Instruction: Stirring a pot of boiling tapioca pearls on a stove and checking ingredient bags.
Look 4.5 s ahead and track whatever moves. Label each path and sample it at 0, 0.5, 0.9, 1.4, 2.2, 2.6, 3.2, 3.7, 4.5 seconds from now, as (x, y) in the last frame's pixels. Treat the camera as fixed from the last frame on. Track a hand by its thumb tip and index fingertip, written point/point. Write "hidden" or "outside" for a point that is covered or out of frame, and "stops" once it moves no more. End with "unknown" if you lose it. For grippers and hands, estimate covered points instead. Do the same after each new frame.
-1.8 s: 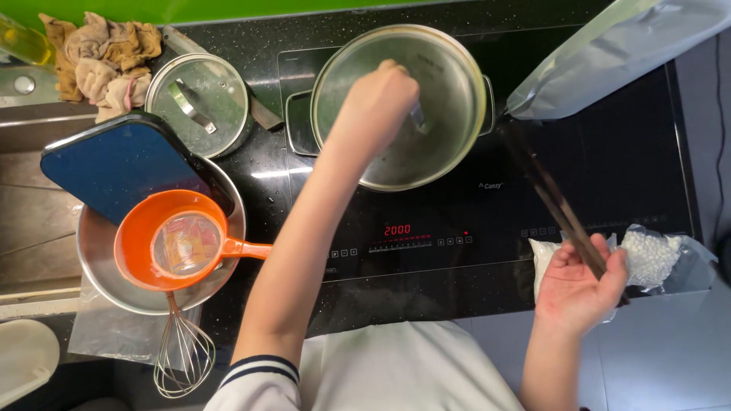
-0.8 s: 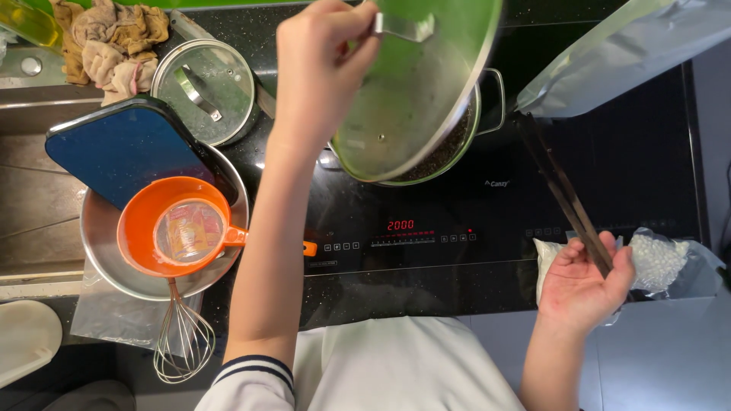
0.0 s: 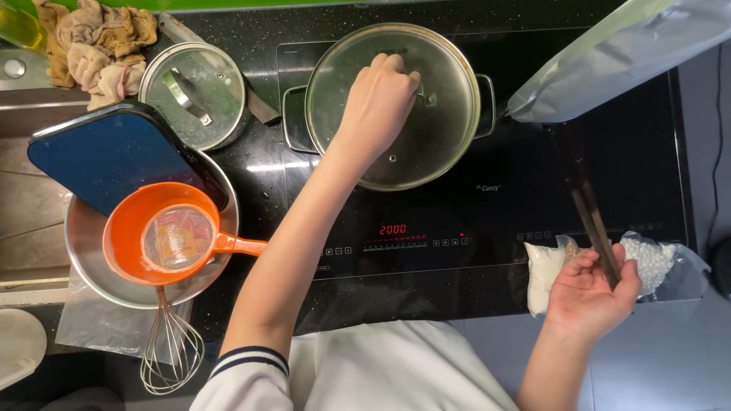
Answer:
pair of long wooden chopsticks: (589, 212) (591, 212) (590, 210) (576, 209) (503, 174) (400, 222) (353, 234) (206, 364) (448, 317)
left hand: (410, 95)/(412, 86) (408, 92)/(412, 87) (405, 93)/(411, 88) (425, 133)/(426, 88) (335, 269)/(326, 253) (347, 272)/(335, 258) outside outside outside
right hand: (638, 265)/(618, 250) (640, 262)/(621, 249) (638, 259)/(619, 245) (627, 249)/(606, 238) (577, 205)/(552, 203) (445, 267)/(424, 242) (422, 282)/(398, 262) outside/(252, 375) (446, 310)/(454, 308)

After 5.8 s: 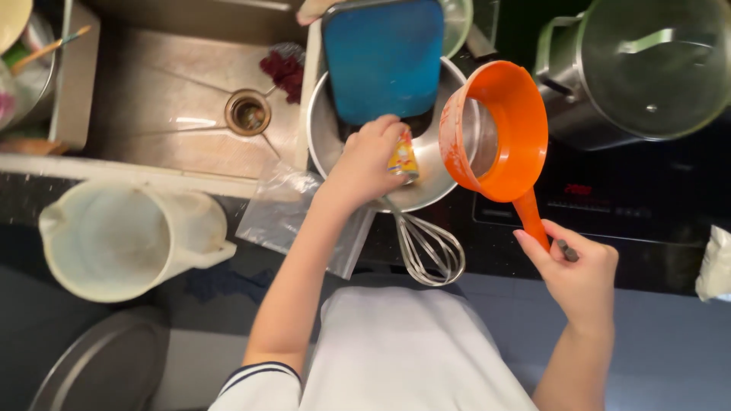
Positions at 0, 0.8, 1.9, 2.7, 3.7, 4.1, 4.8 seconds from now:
pair of long wooden chopsticks: (567, 250) (576, 255) (587, 233) (582, 257) (495, 288) (460, 246) (469, 237)
orange plastic strainer: (496, 131) (521, 122) (496, 92) (524, 103) (374, 239) (350, 210) (380, 191)
blue digital kitchen scale: (383, 66) (383, 66) (383, 66) (378, 90) (223, 88) (191, 124) (216, 175)
small yellow and red can: (402, 155) (413, 120) (295, 217) (300, 199) stops
steel mixing bowl: (391, 135) (391, 135) (391, 135) (391, 135) (391, 135) (372, 108) (412, 96)
left hand: (403, 176)/(404, 128) (409, 164)/(403, 83) (290, 217)/(292, 211) (360, 115)/(324, 87) (206, 103)/(161, 80) (195, 144)/(152, 128) (220, 223)/(176, 194)
right hand: (524, 235)/(545, 218) (529, 235)/(547, 222) (530, 206)/(552, 190) (533, 228)/(553, 217) (467, 293)/(465, 276) (444, 252)/(446, 236) (452, 242)/(453, 225)

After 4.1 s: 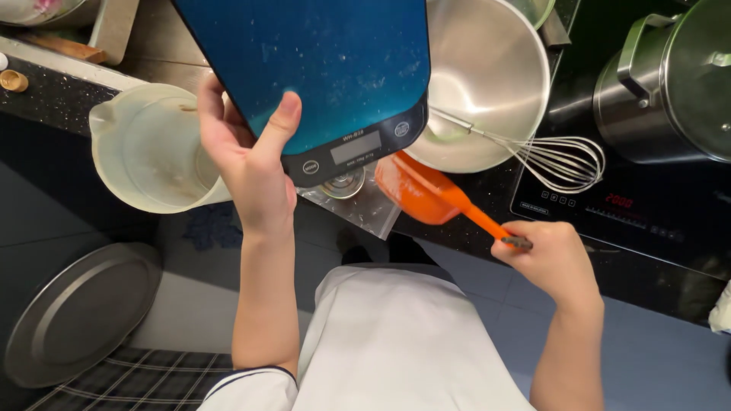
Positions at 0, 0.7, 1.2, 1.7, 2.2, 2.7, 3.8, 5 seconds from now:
pair of long wooden chopsticks: (517, 243) (528, 235) (625, 306) (652, 344) (617, 309) (575, 272) (447, 246) outside
orange plastic strainer: (418, 190) (452, 173) (574, 173) (610, 198) (555, 193) (459, 170) (273, 160) (392, 267)
blue digital kitchen scale: (314, 71) (324, 125) (427, 200) (469, 219) (463, 175) (467, 231) stops
steel mixing bowl: (461, 85) (508, 74) (536, 77) stops
left hand: (294, 96)/(252, 74) (304, 182)/(264, 147) (399, 233)/(375, 199) (451, 224)/(436, 205) (451, 183)/(429, 169) (460, 229)/(461, 213) (305, 266)/(201, 230) (657, 315)/(655, 307)
right hand: (499, 246)/(502, 230) (509, 238)/(511, 221) (574, 289)/(578, 281) (602, 303)/(620, 304) (570, 283)/(588, 277) (520, 255)/(533, 239) (404, 243)/(421, 205) outside

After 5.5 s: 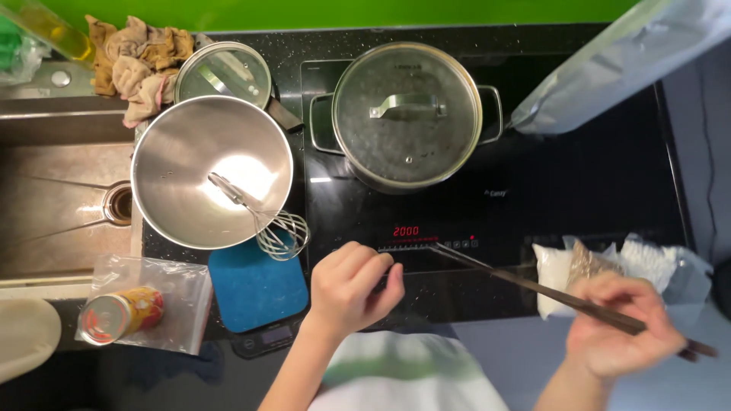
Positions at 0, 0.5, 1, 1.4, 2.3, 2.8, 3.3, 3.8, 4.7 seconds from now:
pair of long wooden chopsticks: (571, 301) (622, 251) (624, 237) (620, 234) (606, 226) (601, 223) (599, 223) stops
left hand: (396, 264)/(388, 263) (430, 148)/(439, 116) (436, 101)/(430, 101) (434, 96)/(428, 100) (425, 169)/(423, 154) (411, 196)/(400, 193) (397, 206)/(409, 176) (398, 186)/(399, 165) (403, 191)/(394, 208)
right hand: (661, 318)/(608, 312) (693, 239)/(654, 253) (701, 224)/(657, 240) (699, 221)/(655, 236) (698, 210)/(654, 228) (688, 209)/(647, 227) (683, 208)/(644, 225) (680, 208)/(640, 223) (674, 206)/(637, 222)

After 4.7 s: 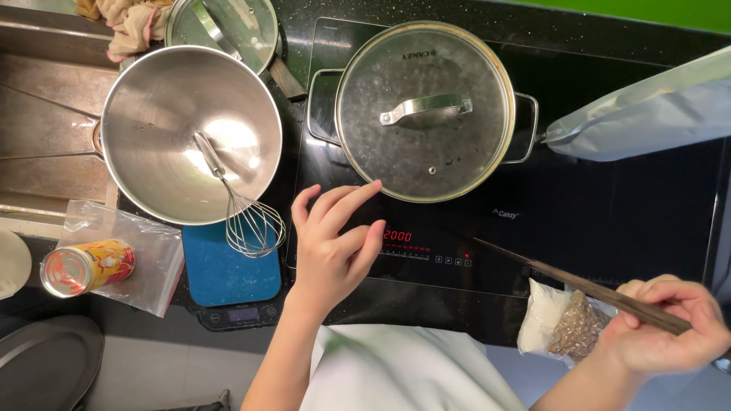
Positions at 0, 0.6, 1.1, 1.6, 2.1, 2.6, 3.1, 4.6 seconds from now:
left hand: (382, 227)/(367, 243) (381, 228)/(381, 236) (372, 225)/(389, 221) (374, 224)/(389, 219) (387, 219)/(392, 220) (398, 152)/(427, 116) (391, 147)/(426, 109) (391, 153)/(427, 104)
right hand: (704, 313)/(652, 312) (700, 305)/(646, 306) (699, 306)/(646, 308) (699, 306)/(645, 309) (697, 306)/(643, 308) (702, 311)/(648, 312) (697, 306)/(645, 306) (682, 310)/(629, 311)

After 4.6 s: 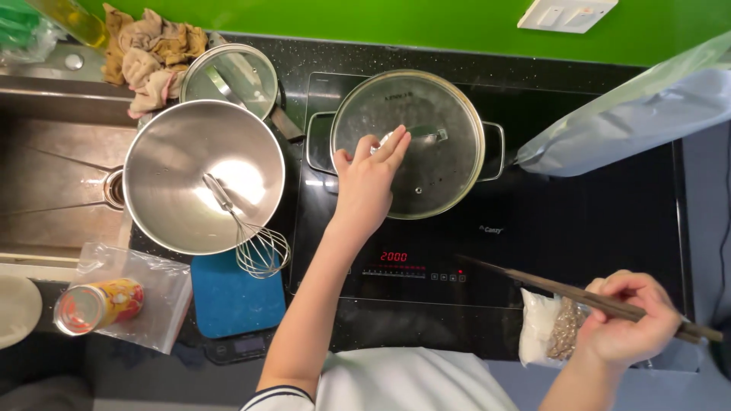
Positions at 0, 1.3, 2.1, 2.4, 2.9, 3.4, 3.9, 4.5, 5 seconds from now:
left hand: (377, 180)/(405, 135) (370, 192)/(405, 137) stops
right hand: (654, 298)/(610, 305) (645, 285)/(607, 294) (644, 284)/(603, 293) (647, 289)/(607, 294) (649, 289)/(609, 299) (652, 293)/(610, 300) (651, 291)/(609, 297) (647, 290)/(605, 293) (645, 288)/(603, 293)

